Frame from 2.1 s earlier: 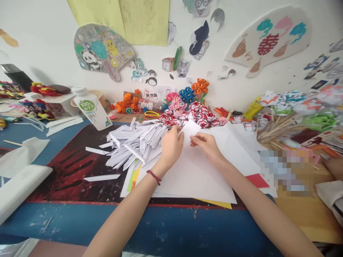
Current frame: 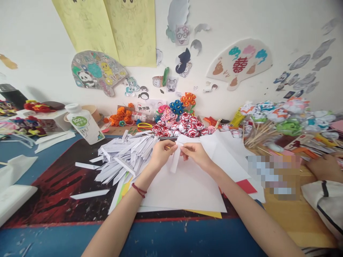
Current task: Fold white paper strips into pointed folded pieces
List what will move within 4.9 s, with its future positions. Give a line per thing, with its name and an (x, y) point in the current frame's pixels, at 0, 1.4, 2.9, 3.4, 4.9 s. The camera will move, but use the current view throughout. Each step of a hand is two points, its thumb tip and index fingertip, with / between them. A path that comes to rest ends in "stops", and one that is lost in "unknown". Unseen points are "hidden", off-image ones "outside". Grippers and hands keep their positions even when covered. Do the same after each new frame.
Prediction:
white paper strip: (176, 155) (177, 154) (179, 157) (184, 150) (192, 142)
left hand: (179, 145)/(179, 147) (178, 143)/(177, 147) (181, 145)/(180, 149) (183, 147)/(182, 151) (183, 150)/(183, 155)
right hand: (181, 147)/(182, 154) (183, 146)/(182, 155) (183, 146)/(183, 151) (189, 141)/(188, 145) (197, 135)/(198, 137)

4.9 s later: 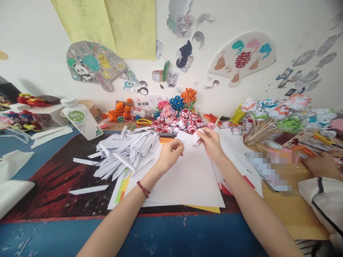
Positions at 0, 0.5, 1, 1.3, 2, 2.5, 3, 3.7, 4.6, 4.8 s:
white paper strip: (192, 139) (189, 145) (186, 141) (185, 144) (181, 150) (182, 141) (184, 139) stops
left hand: (183, 147)/(183, 152) (189, 154)/(187, 146) (187, 147)/(185, 145) (183, 145)/(185, 145) (172, 141)/(174, 141) (177, 137)/(177, 139) (181, 139)/(178, 142) stops
right hand: (197, 132)/(198, 134) (190, 140)/(194, 144) (187, 139)/(181, 139) (188, 139)/(183, 143) (178, 148)/(177, 146) (184, 142)/(182, 145) stops

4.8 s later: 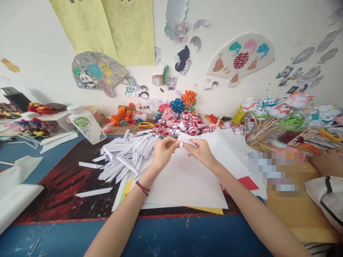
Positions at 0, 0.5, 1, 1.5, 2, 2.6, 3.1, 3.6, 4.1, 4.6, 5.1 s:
left hand: (181, 142)/(179, 145) (182, 143)/(180, 146) (181, 142)/(179, 146) (182, 142)/(180, 146) (182, 142)/(180, 145) (183, 144)/(180, 146) (183, 146)/(180, 152) (183, 149)/(182, 154) (181, 145)/(180, 151) (178, 144)/(178, 145) (174, 139)/(172, 140)
right hand: (184, 145)/(184, 150) (184, 145)/(184, 150) (183, 147)/(184, 151) (185, 145)/(189, 152) (185, 145)/(188, 153) (185, 144)/(187, 152) (183, 146)/(186, 153) (185, 144)/(190, 152) (183, 145)/(187, 154) (182, 148)/(184, 154) (188, 140)/(188, 142)

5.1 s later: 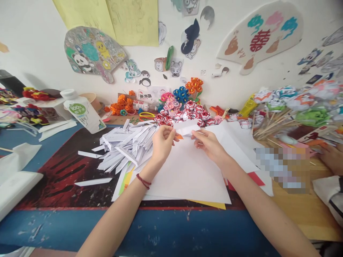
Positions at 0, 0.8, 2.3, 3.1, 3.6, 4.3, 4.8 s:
left hand: (177, 130)/(175, 131) (185, 140)/(185, 141) (186, 140)/(185, 140) (183, 144)/(187, 143) (185, 143)/(187, 143) (184, 140)/(183, 141) (183, 139)/(183, 140)
right hand: (192, 132)/(192, 134) (190, 134)/(190, 141) (188, 142)/(193, 145) (187, 140)/(186, 137) (187, 139)/(190, 143) (186, 141)/(186, 142) (186, 142)/(186, 143)

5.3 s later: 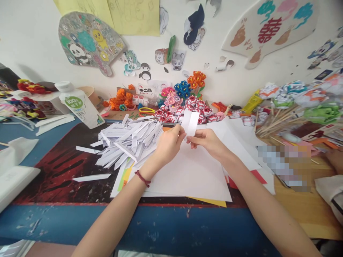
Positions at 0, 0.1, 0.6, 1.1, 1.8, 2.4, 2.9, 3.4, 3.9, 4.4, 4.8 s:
left hand: (184, 134)/(184, 136) (184, 134)/(184, 136) (184, 135)/(184, 137) (184, 135)/(184, 137) (185, 136)/(185, 137) (185, 134)/(184, 135) (185, 134)/(184, 136) (185, 134)/(185, 136) (185, 135)/(186, 136) (188, 133)/(184, 135) (193, 136)/(187, 140)

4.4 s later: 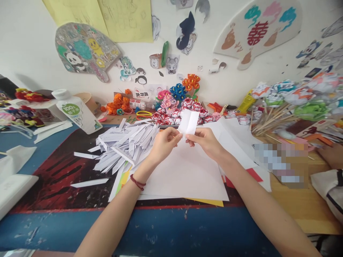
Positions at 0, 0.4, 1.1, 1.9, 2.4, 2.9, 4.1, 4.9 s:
white paper strip: (189, 124) (189, 123) (187, 124) (186, 124) (187, 127) (185, 128) (183, 142) (185, 141)
left hand: (183, 134)/(179, 137) (188, 137)/(182, 142) (185, 138)/(181, 139) (179, 133)/(179, 139) (178, 134)/(178, 137) (178, 134)/(178, 137) (176, 135)/(178, 134) (180, 131)/(180, 134)
right hand: (187, 135)/(186, 139) (186, 135)/(187, 140) (185, 137)/(185, 141) (185, 136)/(186, 140) (182, 143)/(182, 144) (181, 142)/(183, 147) (181, 139)/(180, 141) (182, 138)/(183, 142)

